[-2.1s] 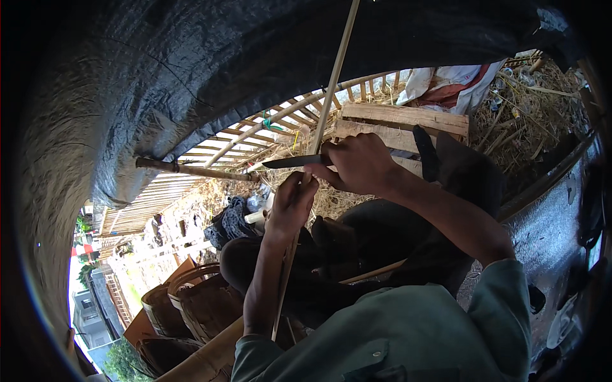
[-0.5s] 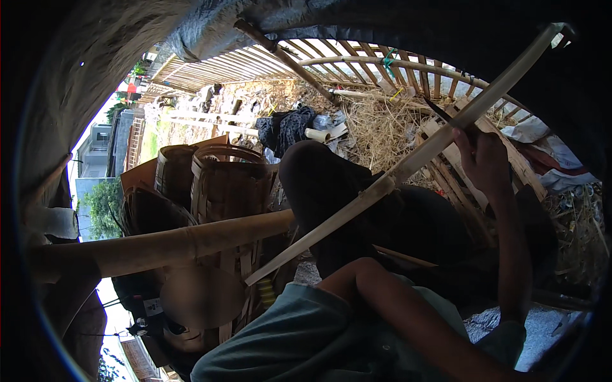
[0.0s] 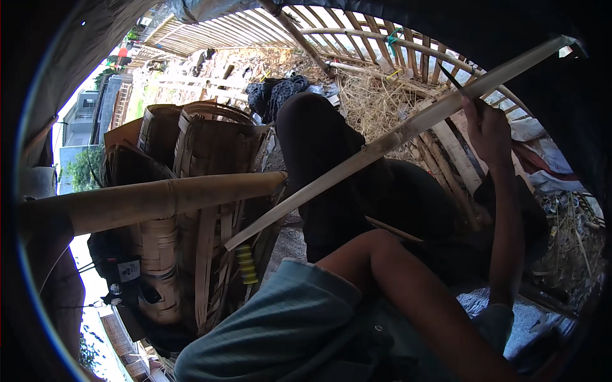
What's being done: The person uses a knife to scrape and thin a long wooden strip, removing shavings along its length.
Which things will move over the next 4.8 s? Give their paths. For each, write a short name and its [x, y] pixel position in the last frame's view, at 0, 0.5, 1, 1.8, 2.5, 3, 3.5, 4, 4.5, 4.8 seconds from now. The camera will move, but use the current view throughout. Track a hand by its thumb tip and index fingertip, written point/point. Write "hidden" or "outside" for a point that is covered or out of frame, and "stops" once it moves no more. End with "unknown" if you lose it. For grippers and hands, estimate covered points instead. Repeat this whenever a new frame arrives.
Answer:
long bamboo strip: [411, 128] [410, 130] [411, 136] [427, 127] [421, 119] stops
knife with pink handle: [461, 89] [455, 91] [457, 92] [464, 98] [441, 93] [438, 96] stops
left hand: outside outside outside [485, 293]/[478, 284] [407, 67]/[404, 65] [407, 93]/[410, 91] [419, 134]/[411, 131] [417, 130]/[407, 124] [426, 133]/[428, 132] [430, 113]/[426, 130]
right hand: [461, 96]/[461, 102] [459, 99]/[461, 109] [462, 102]/[462, 109] [460, 103]/[462, 113] [447, 104]/[457, 115] [442, 105]/[453, 117] [441, 106]/[454, 122] stops

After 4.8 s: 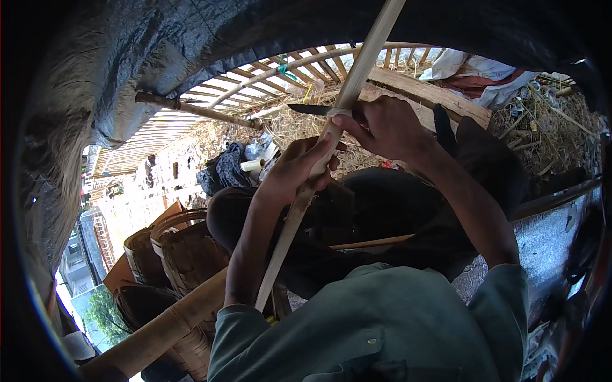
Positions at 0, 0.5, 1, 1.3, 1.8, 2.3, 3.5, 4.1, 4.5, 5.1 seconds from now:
long bamboo strip: [330, 140] [330, 135] [329, 132] [332, 129] [330, 119] [346, 125] [345, 119] [346, 123] [338, 131] [340, 129]
knife with pink handle: [333, 112] [330, 112] [333, 123] [331, 140] [341, 124] [364, 69] [378, 47] [337, 138] [327, 149] [351, 78]
left hand: [331, 135]/[342, 149] [313, 128]/[334, 148] [321, 131]/[327, 156] [324, 134]/[331, 156] [328, 129]/[332, 147] [340, 137]/[344, 149] [344, 139]/[341, 150] [334, 137]/[344, 151] [326, 141]/[337, 153] [327, 126]/[336, 154]
right hand: [336, 121]/[363, 122] [338, 120]/[360, 121] [342, 131]/[364, 131] [335, 148]/[358, 149] [347, 118]/[375, 122] [372, 78]/[397, 99] [381, 53]/[401, 78] [342, 146]/[363, 140] [331, 159]/[356, 146] [353, 91]/[377, 99]

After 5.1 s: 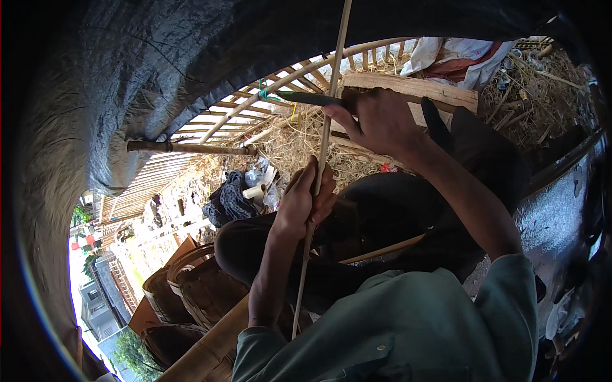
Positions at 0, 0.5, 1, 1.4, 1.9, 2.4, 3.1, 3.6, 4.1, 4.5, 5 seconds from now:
long bamboo strip: [323, 155] [318, 150] [318, 150] [315, 152] [311, 145] [313, 148] [317, 150] [317, 149] [317, 149] [319, 145] [329, 151]
knife with pink handle: [323, 100] [309, 162] [318, 98] [316, 132] [319, 123] [314, 167] [316, 127] [346, 64] [341, 86] [347, 68] [364, 43]
left hand: [309, 154]/[324, 180] [312, 163]/[325, 187] [320, 176]/[334, 168] [314, 168]/[328, 171] [306, 163]/[311, 179] [314, 169]/[315, 184] [314, 166]/[316, 177] [321, 174]/[317, 183] [325, 175]/[320, 180] [323, 171]/[322, 176] [331, 175]/[325, 182]
right hand: [327, 114]/[355, 114] [315, 169]/[337, 154] [320, 108]/[351, 113] [318, 136]/[345, 132] [328, 130]/[337, 117] [323, 172]/[333, 162] [332, 133]/[339, 132] [358, 69]/[359, 72] [349, 85]/[351, 89] [355, 74]/[354, 76] [368, 51]/[372, 61]

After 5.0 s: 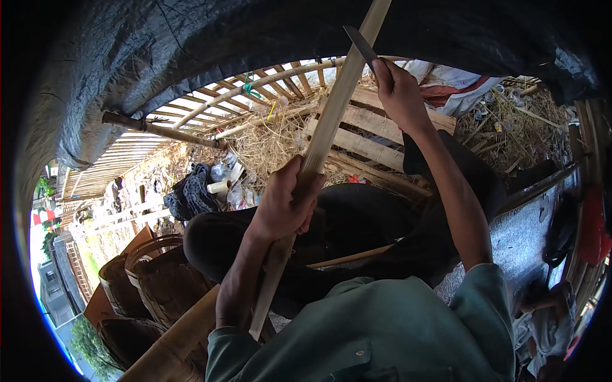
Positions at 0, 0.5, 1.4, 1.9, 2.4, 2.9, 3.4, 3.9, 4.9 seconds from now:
knife with pink handle: [369, 55] [371, 60] [379, 46] [354, 86] [375, 59] [360, 78] [349, 83] [355, 57] [353, 63]
left hand: [318, 174]/[310, 181] [328, 171]/[314, 177] [331, 170]/[322, 172] [327, 174]/[316, 180] [326, 168]/[320, 177] [327, 171]/[316, 179] [324, 168]/[313, 176] [314, 172]/[309, 178] [313, 160]/[310, 174]
right hand: [372, 63]/[371, 74] [375, 68]/[375, 83] [384, 52]/[382, 67] [366, 88]/[366, 99] [378, 68]/[378, 83] [364, 89]/[364, 92] [357, 94]/[358, 104] [364, 65]/[365, 74] [363, 73]/[364, 81]

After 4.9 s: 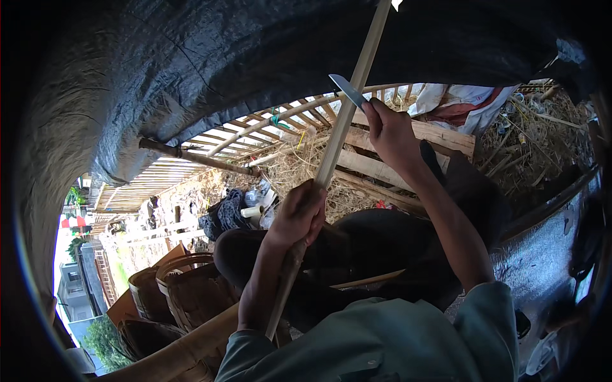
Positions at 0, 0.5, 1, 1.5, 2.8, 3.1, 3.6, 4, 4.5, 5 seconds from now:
long bamboo strip: [325, 172] [318, 164] [323, 156] [327, 158] [331, 171] [333, 171] [337, 171] stops
knife with pink handle: [356, 97] [327, 151] [337, 132] [354, 107] [348, 136] [342, 150] [364, 147] [365, 147] [359, 185] [353, 282]
left hand: [324, 188]/[322, 201] [313, 184]/[312, 201] [316, 178]/[314, 198] [322, 182]/[318, 200] [317, 175]/[328, 190] [319, 174]/[331, 190] [331, 178]/[336, 187] [333, 176]/[340, 185] [326, 176]/[339, 180] [331, 172]/[332, 182]
right hand: [365, 106]/[368, 113] [340, 155]/[342, 156] [347, 140]/[348, 143] [360, 114]/[365, 121] [356, 141]/[360, 149] [350, 154]/[356, 166] [348, 163]/[359, 156] [348, 166]/[353, 154] [347, 178]/[363, 180] [339, 252]/[346, 250]

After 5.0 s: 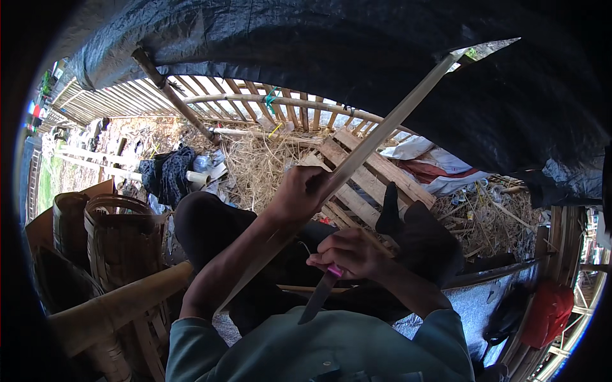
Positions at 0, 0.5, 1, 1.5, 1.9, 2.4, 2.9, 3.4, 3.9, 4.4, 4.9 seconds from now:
knife with pink handle: [324, 286] [404, 142] [356, 162] [354, 167] [370, 158] [334, 189] [362, 170] [393, 146] [388, 149] [360, 166] [361, 162]
left hand: [330, 176]/[324, 185] [324, 177]/[320, 182] [325, 178]/[327, 177] [333, 173]/[333, 179] [336, 169]/[339, 184] [332, 173]/[332, 178] [333, 175]/[332, 180] [336, 173]/[335, 191] [338, 176]/[341, 184] [340, 171]/[339, 182] [341, 169]/[339, 179]
right hand: [315, 254]/[327, 254] [399, 157]/[405, 158] [361, 170]/[360, 182] [358, 175]/[355, 189] [374, 166]/[370, 178] [346, 190]/[348, 200] [366, 178]/[365, 188] [394, 154]/[388, 173] [388, 162]/[386, 173] [366, 174]/[366, 191] [366, 170]/[365, 185]

